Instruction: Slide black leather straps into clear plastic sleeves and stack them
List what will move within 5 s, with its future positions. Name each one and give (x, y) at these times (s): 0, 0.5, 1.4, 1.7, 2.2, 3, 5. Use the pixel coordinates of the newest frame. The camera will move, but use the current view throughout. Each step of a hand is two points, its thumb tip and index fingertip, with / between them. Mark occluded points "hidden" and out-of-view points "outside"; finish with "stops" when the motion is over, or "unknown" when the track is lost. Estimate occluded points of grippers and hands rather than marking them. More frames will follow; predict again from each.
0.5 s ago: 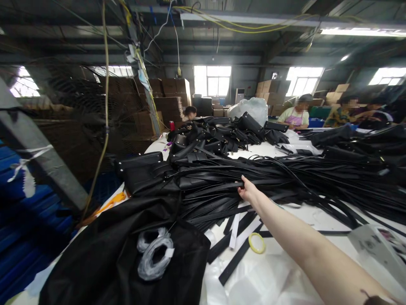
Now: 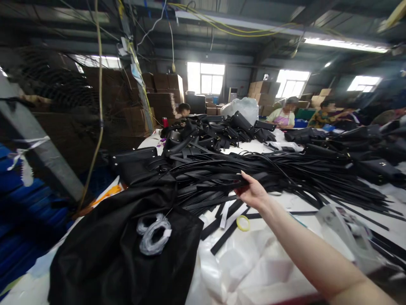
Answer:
pair of black leather straps: (266, 180) (325, 243) (380, 264) (358, 268) (327, 263) outside (331, 271)
right hand: (240, 172)/(239, 176) (316, 301)/(297, 299) (348, 287)/(328, 279) outside/(312, 297) outside outside outside/(293, 301)

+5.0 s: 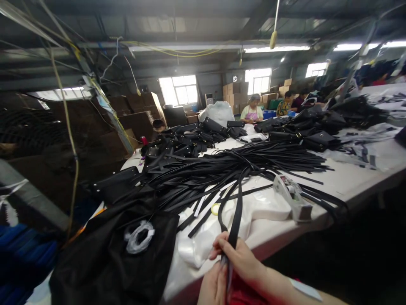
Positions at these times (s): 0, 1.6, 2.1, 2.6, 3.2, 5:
clear plastic sleeve: hidden (229, 286) (234, 250) (232, 237) (241, 214) (254, 175)
pair of black leather straps: (238, 213) (241, 216) (243, 213) (243, 195) (241, 193) (254, 175)
right hand: (222, 238)/(219, 239) (232, 215)/(224, 222) (245, 185)/(235, 186) (267, 131)/(247, 138) (271, 96)/(247, 112) (257, 170)/(245, 181)

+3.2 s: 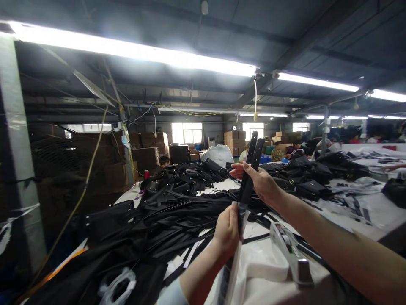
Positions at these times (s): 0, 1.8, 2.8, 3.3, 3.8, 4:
clear plastic sleeve: (235, 263) (245, 217) (239, 203) (245, 205) stops
pair of black leather straps: (235, 237) (245, 217) (239, 203) (245, 205) stops
left hand: (236, 203)/(241, 220) (231, 232)/(248, 247) (194, 245)/(192, 238) (213, 270)/(211, 259) (218, 262)/(214, 252) (217, 264)/(212, 253)
right hand: (244, 162)/(233, 167) (241, 209)/(233, 219) (266, 205)/(266, 202) outside outside outside

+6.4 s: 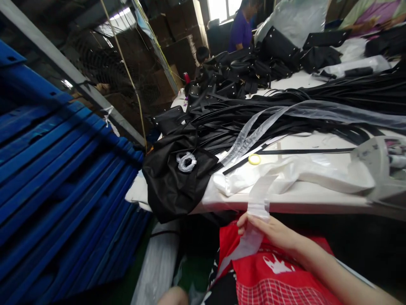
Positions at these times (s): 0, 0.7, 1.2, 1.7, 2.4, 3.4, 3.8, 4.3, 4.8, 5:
clear plastic sleeve: (252, 235) (263, 223) (258, 221) (255, 215) (254, 216) (257, 214) (257, 216) (259, 214) (260, 208) (257, 211)
right hand: (249, 215)/(240, 225) (252, 232)/(240, 240) (263, 210)/(255, 212) (274, 206)/(264, 203) (267, 209)/(257, 208) (267, 211)/(256, 211) (267, 213)/(258, 215) (267, 210)/(259, 209) (265, 209)/(257, 208) (267, 207)/(261, 210)

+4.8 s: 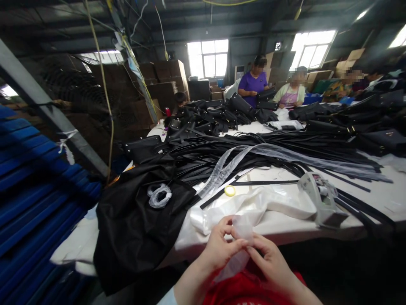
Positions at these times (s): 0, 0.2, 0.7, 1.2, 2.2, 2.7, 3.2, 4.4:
clear plastic sleeve: (240, 246) (237, 250) (233, 248) (232, 243) hidden (216, 219) (209, 229) (213, 255)
pair of black leather straps: hidden hidden hidden hidden (228, 148) (232, 138) (250, 192) (291, 204)
left hand: (247, 241)/(241, 244) (236, 230)/(236, 233) (236, 234)/(233, 236) (239, 233)/(243, 231) unknown
right hand: (245, 246)/(237, 245) (246, 243)/(241, 247) (241, 243)/(235, 245) (237, 238)/(232, 239) (216, 149)/(215, 151) (220, 138)/(216, 137) (227, 215)/(218, 232) (278, 221)/(272, 213)

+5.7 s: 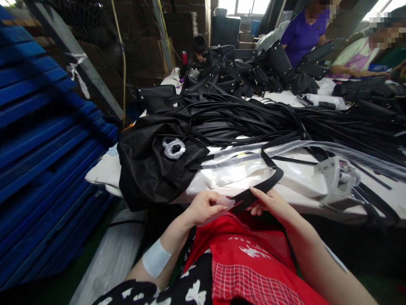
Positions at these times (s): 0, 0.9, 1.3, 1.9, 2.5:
clear plastic sleeve: (225, 205) (226, 207) (236, 206) (238, 217) (220, 216)
pair of black leather straps: hidden (278, 170) (271, 174) (268, 171) (279, 168)
left hand: (228, 208)/(230, 208) (234, 210)/(233, 209) (239, 209)/(237, 206) (248, 213)/(241, 225) (236, 204)/(231, 219)

